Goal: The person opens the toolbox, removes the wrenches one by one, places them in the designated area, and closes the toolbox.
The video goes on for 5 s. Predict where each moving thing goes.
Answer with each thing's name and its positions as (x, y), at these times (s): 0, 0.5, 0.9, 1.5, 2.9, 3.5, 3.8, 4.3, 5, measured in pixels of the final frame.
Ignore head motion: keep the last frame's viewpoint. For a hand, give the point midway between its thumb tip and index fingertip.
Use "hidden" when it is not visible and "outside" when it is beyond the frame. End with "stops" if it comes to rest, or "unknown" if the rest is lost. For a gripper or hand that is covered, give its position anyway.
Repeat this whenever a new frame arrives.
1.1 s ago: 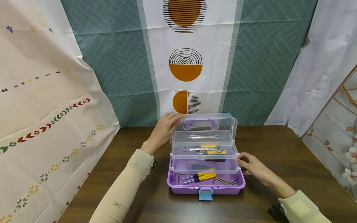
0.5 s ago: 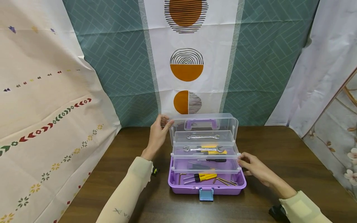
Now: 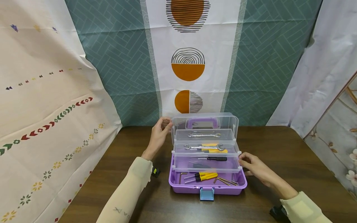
left hand: (170, 123) (172, 120) (172, 122) (173, 124) (175, 133) stops

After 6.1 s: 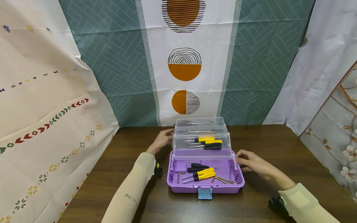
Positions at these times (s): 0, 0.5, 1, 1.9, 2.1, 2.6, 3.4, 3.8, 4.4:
left hand: (172, 133) (168, 128) (169, 120) (186, 113) (190, 114) (198, 117) (202, 120) stops

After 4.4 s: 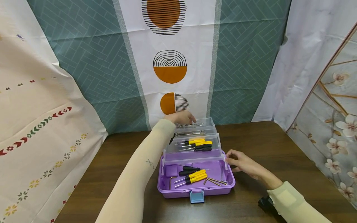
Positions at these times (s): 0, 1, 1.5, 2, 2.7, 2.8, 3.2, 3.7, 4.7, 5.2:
small silver wrench: (190, 125) (189, 126) (189, 125) (189, 123) (186, 119) (185, 118) (180, 115) (174, 114) (155, 116) (149, 120)
left hand: (191, 122) (191, 126) (191, 126) (191, 124) (190, 118) (189, 118) (182, 115) (175, 114) (157, 115) (150, 119)

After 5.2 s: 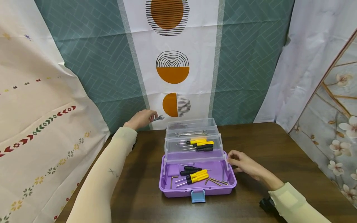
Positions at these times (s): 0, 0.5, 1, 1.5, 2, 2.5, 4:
small silver wrench: (152, 120) (148, 129) (147, 133) (146, 140) (147, 141) (146, 142) (147, 145)
left hand: (152, 118) (147, 128) (146, 133) (146, 139) (147, 141) (146, 142) (148, 143)

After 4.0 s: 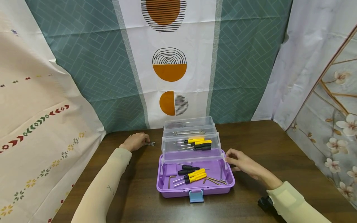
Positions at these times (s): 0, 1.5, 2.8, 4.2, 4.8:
left hand: (145, 143) (157, 119) (174, 119) (190, 125) (191, 129)

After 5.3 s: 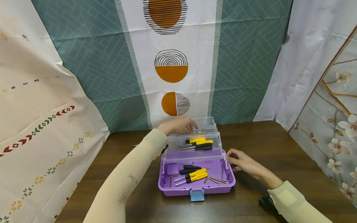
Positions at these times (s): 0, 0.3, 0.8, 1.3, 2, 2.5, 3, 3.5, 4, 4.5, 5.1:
large silver wrench: (190, 132) (190, 132) (191, 132) (190, 133) (190, 132) (190, 132) (190, 130) (191, 130) (190, 129) (190, 127) (187, 123)
left hand: (193, 131) (194, 132) (192, 133) (193, 134) (193, 133) (192, 133) (192, 132) (193, 130) (193, 130) (192, 128) (188, 124)

